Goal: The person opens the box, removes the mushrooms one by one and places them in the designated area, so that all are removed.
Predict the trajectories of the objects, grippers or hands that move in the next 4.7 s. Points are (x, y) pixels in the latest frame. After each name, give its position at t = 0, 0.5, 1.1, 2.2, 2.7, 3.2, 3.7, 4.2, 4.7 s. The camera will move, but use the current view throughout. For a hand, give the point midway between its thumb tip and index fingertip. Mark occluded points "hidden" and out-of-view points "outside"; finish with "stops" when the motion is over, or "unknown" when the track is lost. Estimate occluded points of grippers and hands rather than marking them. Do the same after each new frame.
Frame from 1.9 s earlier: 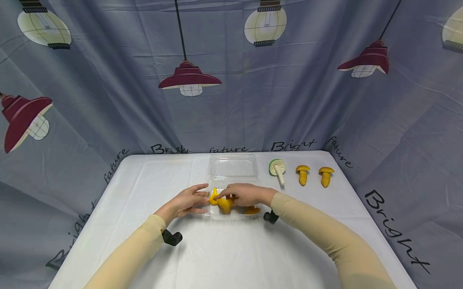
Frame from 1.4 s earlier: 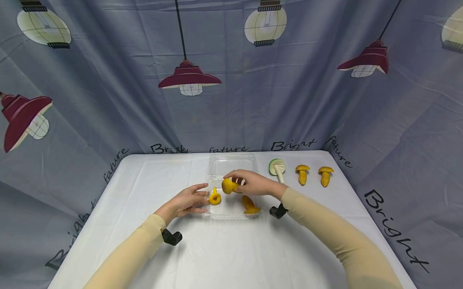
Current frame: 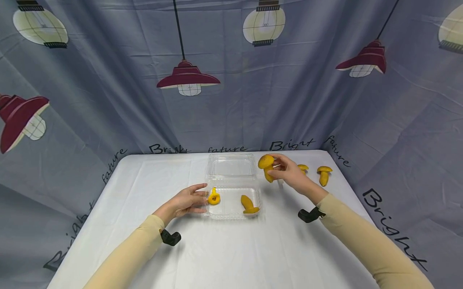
yellow domed-cap mushroom: (268, 167) (284, 173) (289, 189) (285, 203) (285, 203) (284, 203) (286, 204) stops
right hand: (272, 164) (290, 170) (296, 186) (292, 200) (291, 201) (291, 201) (293, 201) (298, 200) (299, 190)

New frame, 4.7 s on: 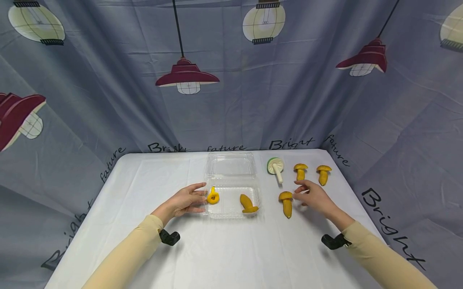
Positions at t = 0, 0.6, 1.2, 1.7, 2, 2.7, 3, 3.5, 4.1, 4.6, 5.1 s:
yellow domed-cap mushroom: (248, 204) (248, 204) (248, 204) (249, 206) (249, 206) (244, 206) (239, 206) stops
right hand: (298, 189) (271, 187) (250, 198) (252, 204) (252, 204) (248, 205) (244, 206) (240, 199) (240, 204) (241, 207) (242, 210)

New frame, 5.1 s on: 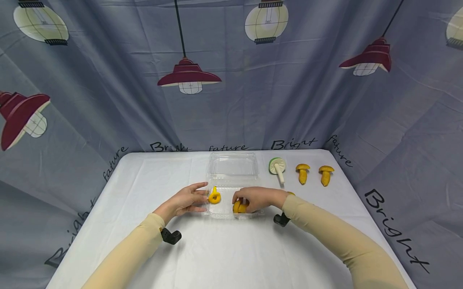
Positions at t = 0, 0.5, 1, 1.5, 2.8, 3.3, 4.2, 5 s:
yellow domed-cap mushroom: (242, 207) (237, 203) (246, 187) (262, 177) (301, 174) (307, 177) (312, 189) (311, 201)
right hand: (244, 210) (240, 203) (246, 187) (264, 175) (305, 170) (312, 172) (317, 185) (317, 197)

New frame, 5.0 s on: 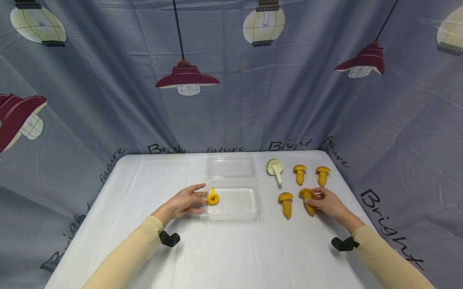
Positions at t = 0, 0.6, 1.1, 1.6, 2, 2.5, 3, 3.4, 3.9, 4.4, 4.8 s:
right hand: (314, 197) (314, 198) (314, 199) (314, 199) (319, 197) (320, 188) (300, 178) (273, 180) (255, 185) (244, 190) (234, 193)

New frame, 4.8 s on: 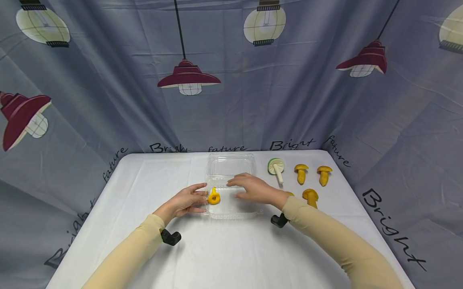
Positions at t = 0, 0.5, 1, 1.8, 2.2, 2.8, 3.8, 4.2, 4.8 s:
small yellow chanterelle mushroom: (214, 197) (214, 197) (214, 198) (217, 200) (217, 202) (217, 203) (219, 192) (228, 182) (250, 172)
right hand: (235, 192) (224, 197) (219, 198) (219, 198) (219, 203) (218, 204) (222, 193) (230, 182) (254, 172)

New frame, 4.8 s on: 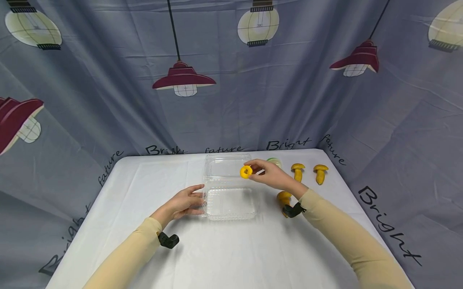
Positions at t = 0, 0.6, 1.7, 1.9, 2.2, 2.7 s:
small yellow chanterelle mushroom: (247, 172) (274, 167) (322, 179) (324, 183) (326, 191) (329, 196)
right hand: (251, 172) (279, 167) (328, 176) (329, 181) (330, 188) (334, 193)

